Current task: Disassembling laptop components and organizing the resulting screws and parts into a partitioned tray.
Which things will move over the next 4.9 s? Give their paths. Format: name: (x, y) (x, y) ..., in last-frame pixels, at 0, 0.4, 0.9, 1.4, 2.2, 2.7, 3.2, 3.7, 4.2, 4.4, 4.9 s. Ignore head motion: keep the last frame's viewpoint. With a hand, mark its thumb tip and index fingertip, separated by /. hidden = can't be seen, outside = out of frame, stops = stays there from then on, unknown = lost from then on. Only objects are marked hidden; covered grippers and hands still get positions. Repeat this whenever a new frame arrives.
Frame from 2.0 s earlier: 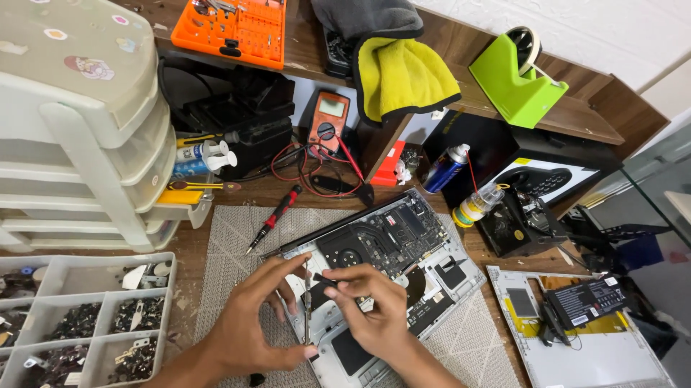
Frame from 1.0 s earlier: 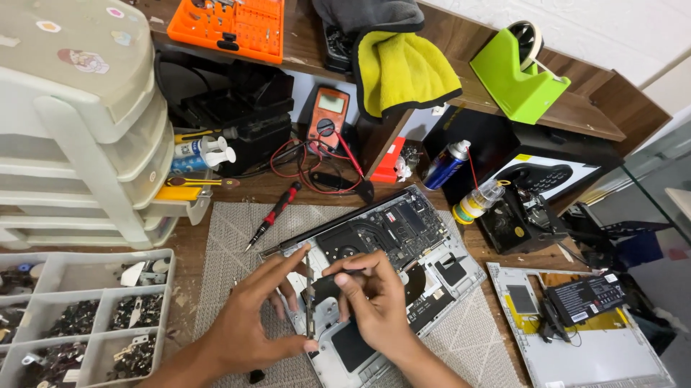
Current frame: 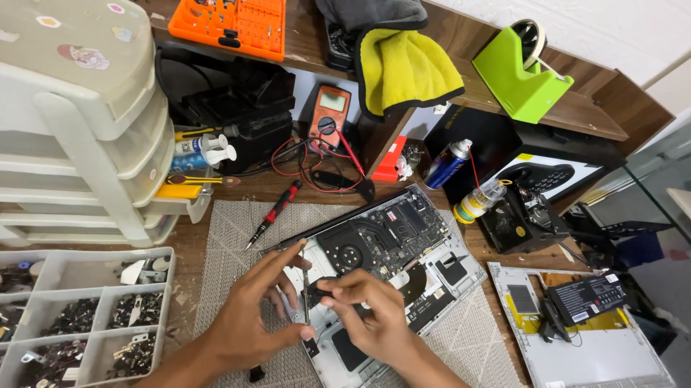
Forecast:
small black brush: (334, 289) (335, 289) (334, 289) (338, 282) (336, 287) (337, 304) (340, 312) (334, 290) (331, 290) (333, 286) (330, 294)
right hand: (327, 303)/(339, 303) (334, 299)/(344, 300) (329, 297)/(344, 301) (336, 280)/(337, 273) (332, 300)/(338, 294) (331, 307)/(338, 302) (330, 313)/(331, 304) (330, 301)/(332, 298) (326, 297)/(329, 297) (329, 296)/(332, 295) (326, 300)/(327, 298)

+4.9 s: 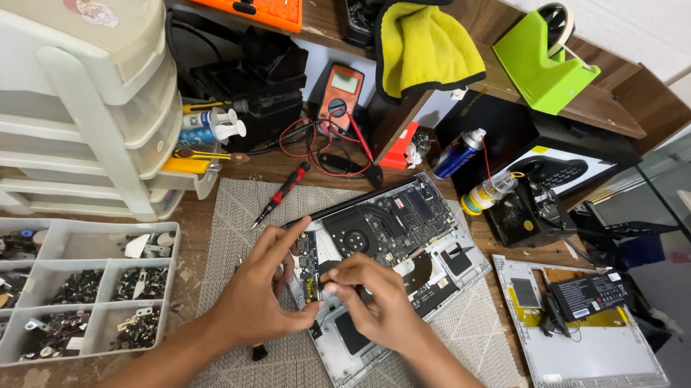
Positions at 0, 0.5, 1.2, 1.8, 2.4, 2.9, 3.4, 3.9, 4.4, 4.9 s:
small black brush: (337, 279) (338, 281) (331, 277) (332, 282) (341, 270) (344, 272) (346, 268) (344, 269) (342, 279) (342, 281)
right hand: (332, 285)/(333, 282) (330, 288)/(333, 284) (326, 282)/(323, 286) (328, 290)/(330, 290) (334, 278)/(345, 276) (339, 282)/(346, 274) (346, 276)/(353, 271) (340, 277)/(345, 272) (334, 287)/(338, 285) (334, 286)/(342, 285)

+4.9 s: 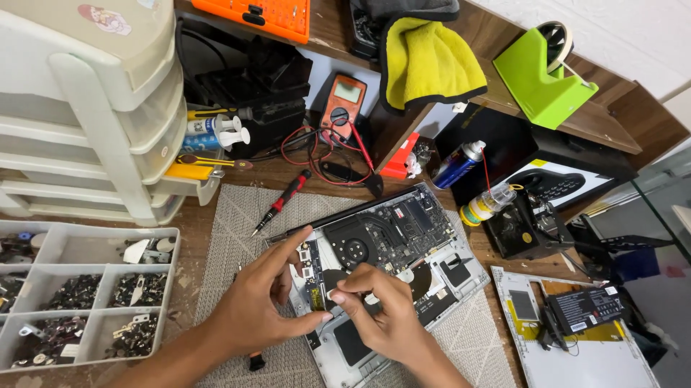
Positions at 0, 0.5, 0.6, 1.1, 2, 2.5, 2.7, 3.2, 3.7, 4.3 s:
narrow laptop port circuit board: (312, 276) (312, 275) (312, 275) (312, 277) (317, 284) (317, 281) (316, 286) (316, 290) (316, 292) (321, 300)
small black brush: (343, 290) (341, 285) (338, 288) (342, 277) (347, 278) (333, 291) (340, 283) (339, 282) (342, 279) (351, 270)
left hand: (325, 317)/(308, 227) (321, 318)/(310, 228) (318, 319)/(310, 228) (314, 319)/(313, 230) (319, 325)/(319, 235) (319, 326)/(320, 237) (318, 326)/(323, 240) (315, 329)/(328, 248) (318, 335)/(325, 242) (323, 342)/(326, 250)
right hand: (336, 295)/(343, 294) (337, 296)/(345, 292) (329, 300)/(336, 298) (332, 291)/(339, 291) (339, 287)/(346, 290) (331, 295)/(334, 301) (335, 291)/(340, 293) (335, 290)/(340, 287) (334, 286)/(340, 289) (344, 279)/(353, 279)

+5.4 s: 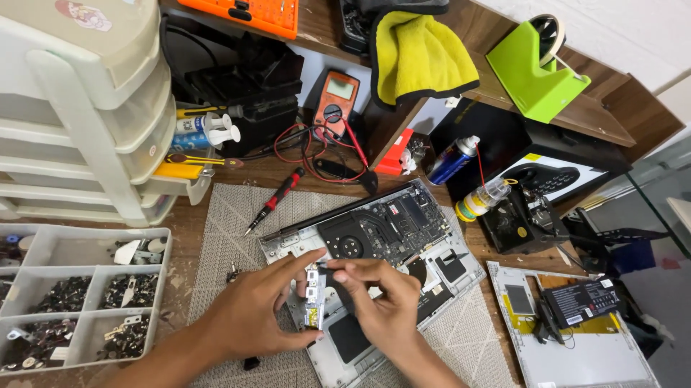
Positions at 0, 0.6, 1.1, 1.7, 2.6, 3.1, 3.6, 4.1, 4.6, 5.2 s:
narrow laptop port circuit board: (314, 296) (313, 289) (317, 295) (315, 296) (311, 292) (314, 292) (312, 297) (311, 291) (285, 257) (283, 258)
small black brush: (343, 269) (344, 269) (347, 273) (346, 270) (339, 286) (349, 276) (339, 287) (358, 261) (367, 241) (380, 234)
left hand: (316, 337)/(322, 249) (307, 326)/(327, 250) (317, 340)/(322, 247) (320, 343)/(320, 246) (322, 342)/(315, 240) (321, 344)/(314, 235) (316, 353)/(316, 236) (317, 345)/(311, 232) (297, 281)/(274, 207) (308, 289)/(273, 207)
right hand: (337, 277)/(346, 278) (334, 280)/(340, 278) (339, 277)/(346, 279) (341, 274)/(350, 272) (330, 295)/(339, 292) (351, 275)/(360, 274) (334, 290)/(344, 286) (361, 258)/(368, 252) (361, 243)/(363, 237) (371, 244)/(376, 237)

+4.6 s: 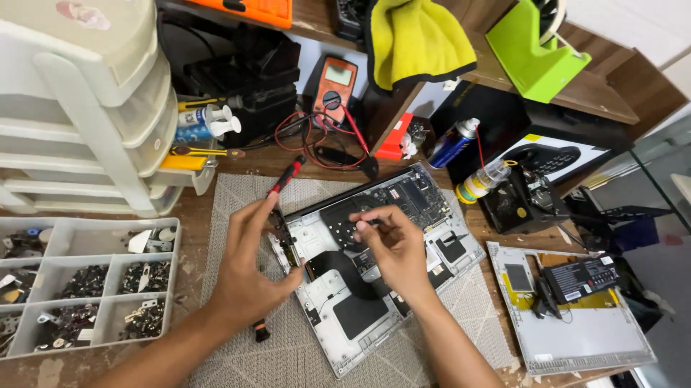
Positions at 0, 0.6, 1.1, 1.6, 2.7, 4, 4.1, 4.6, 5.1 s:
narrow laptop port circuit board: (286, 241) (285, 242) (268, 234) (273, 234) (280, 245) (286, 249) (288, 250) (307, 275) (298, 289)
small black brush: (365, 224) (378, 217) (327, 230) (298, 202) (302, 208) (314, 208) (332, 213) (339, 218) (237, 228)
left hand: (299, 264)/(274, 194) (310, 271)/(273, 195) (302, 261)/(254, 187) (307, 264)/(262, 192) (313, 268)/(277, 208) (318, 271)/(283, 209) (319, 277)/(286, 210) (328, 313)/(315, 232) (321, 326)/(308, 244)
right hand: (359, 227)/(361, 221) (369, 227)/(374, 221) (325, 239)/(323, 227) (298, 209)/(288, 199) (309, 215)/(297, 208) (332, 212)/(311, 212) (344, 225)/(323, 224) (337, 227)/(336, 221) (245, 231)/(237, 226)

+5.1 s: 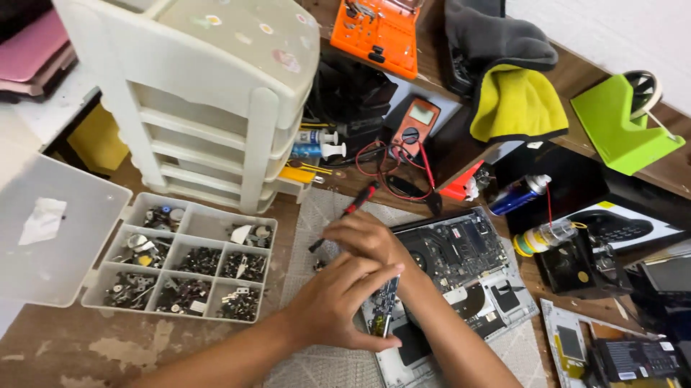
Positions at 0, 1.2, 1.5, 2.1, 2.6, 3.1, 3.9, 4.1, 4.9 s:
narrow laptop port circuit board: (384, 307) (361, 271) (359, 275) (360, 278) (366, 274) (360, 276) stops
small black brush: (325, 239) (316, 221) stops
wide black ribbon cable: hidden (410, 296) (406, 297) (401, 290) (395, 290) stops
left hand: (400, 345)/(400, 268) (383, 303)/(361, 234) (383, 310)/(361, 240) (382, 312)/(364, 241) (384, 303)/(365, 237) (347, 262)/(352, 240) (354, 267)/(355, 242) (354, 268)/(356, 243) (355, 268)/(355, 251)
right hand: (333, 244)/(325, 237) (387, 282)/(380, 277) (377, 289)/(374, 281) (373, 286)/(373, 288) (375, 283)/(371, 285) (369, 284)/(368, 287) (364, 284)/(366, 283) (364, 284)/(365, 281) (368, 285)/(369, 288)

